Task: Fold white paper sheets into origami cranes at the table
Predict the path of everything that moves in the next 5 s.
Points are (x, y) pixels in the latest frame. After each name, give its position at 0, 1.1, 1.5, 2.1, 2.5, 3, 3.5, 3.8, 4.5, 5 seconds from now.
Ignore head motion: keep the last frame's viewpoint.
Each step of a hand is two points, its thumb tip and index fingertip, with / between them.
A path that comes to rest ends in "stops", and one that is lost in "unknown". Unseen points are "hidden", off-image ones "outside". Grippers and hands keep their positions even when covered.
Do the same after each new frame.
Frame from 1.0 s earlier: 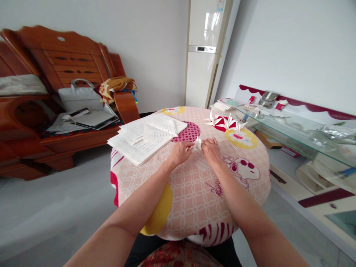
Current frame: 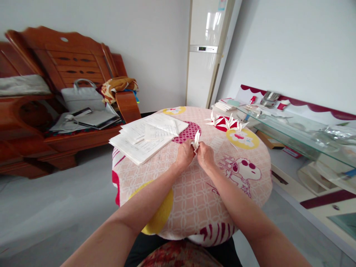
white origami crane: (196, 142) (196, 142) (196, 142) (197, 141) (195, 147) (194, 146) (196, 153) (196, 153) (195, 151) (197, 149)
left hand: (190, 147)/(195, 145) (191, 147)/(197, 145) (190, 147)/(196, 149) (190, 148)/(197, 144) (192, 156)/(194, 142) (191, 145)/(193, 148) (188, 142)/(188, 147) (187, 141)/(187, 146) (189, 145)/(188, 150) (190, 147)/(188, 153)
right hand: (199, 147)/(196, 148) (199, 147)/(195, 147) (199, 148)/(196, 148) (203, 145)/(198, 141) (208, 149)/(201, 139) (203, 143)/(199, 141) (206, 143)/(204, 143) (200, 149)/(202, 150) stops

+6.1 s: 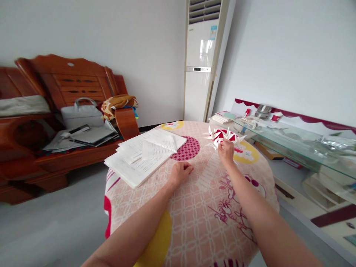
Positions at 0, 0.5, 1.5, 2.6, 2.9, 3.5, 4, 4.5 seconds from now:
left hand: (191, 167)/(191, 174) (193, 168)/(193, 174) (190, 166)/(190, 173) (172, 154)/(172, 151) (173, 153)/(172, 150) (172, 154)/(171, 150) stops
right hand: (220, 144)/(218, 147) (220, 142)/(218, 145) (206, 159)/(206, 164) (203, 166)/(203, 171) stops

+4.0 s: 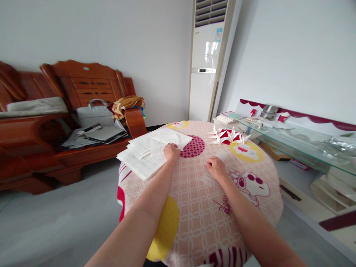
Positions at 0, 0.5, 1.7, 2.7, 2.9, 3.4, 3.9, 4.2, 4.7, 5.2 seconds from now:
square white paper sheet: (164, 147) (165, 147) (200, 157) (208, 162) (210, 166) (208, 165) stops
left hand: (176, 151)/(177, 148) (175, 150)/(177, 148) (199, 163)/(197, 165) (189, 168)/(196, 167) (194, 170)/(198, 171) (200, 168)/(191, 172) (195, 162)/(192, 166) (194, 163)/(194, 159) stops
right hand: (208, 163)/(208, 168) (208, 163)/(207, 167) (210, 164)/(209, 165) (220, 164)/(219, 165) (223, 162)/(220, 160) (219, 173)/(220, 174) (218, 170)/(223, 173) (219, 170)/(217, 166) stops

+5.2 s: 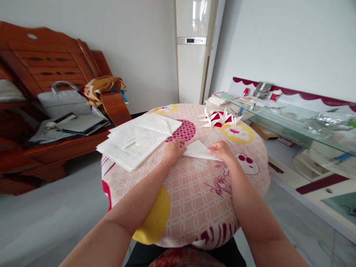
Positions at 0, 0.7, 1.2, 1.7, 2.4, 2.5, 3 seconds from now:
left hand: (184, 148)/(183, 144) (184, 148)/(189, 142) (194, 153)/(200, 149) (196, 155)/(200, 150) stops
right hand: (210, 152)/(207, 149) (210, 152)/(207, 150) (213, 154)/(209, 150) (217, 149)/(213, 149) (220, 163)/(217, 163) (226, 163)/(222, 164) (205, 161)/(203, 161)

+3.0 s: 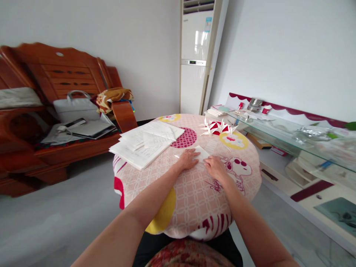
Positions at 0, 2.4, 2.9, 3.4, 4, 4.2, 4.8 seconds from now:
left hand: (197, 160)/(200, 153) (173, 156)/(177, 151) (173, 156)/(177, 152) (173, 156)/(177, 151) (184, 146)/(186, 152) (189, 145)/(191, 149) (195, 155)/(195, 156)

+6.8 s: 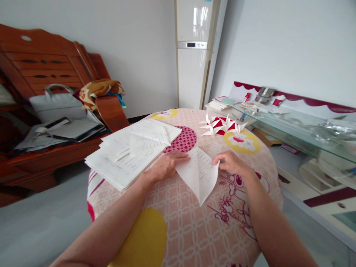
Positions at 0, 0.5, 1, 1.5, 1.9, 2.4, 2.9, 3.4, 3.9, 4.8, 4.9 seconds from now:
square white paper sheet: (199, 174) (200, 170) (199, 159) stops
left hand: (179, 167)/(191, 163) (184, 175)/(196, 175) (185, 162)/(175, 166) (182, 162)/(186, 155) (181, 162)/(186, 158) (182, 161)/(186, 157) (182, 160)/(185, 156) (181, 161)/(185, 155) (187, 165)/(199, 161) (192, 169)/(203, 168) (192, 170)/(204, 169)

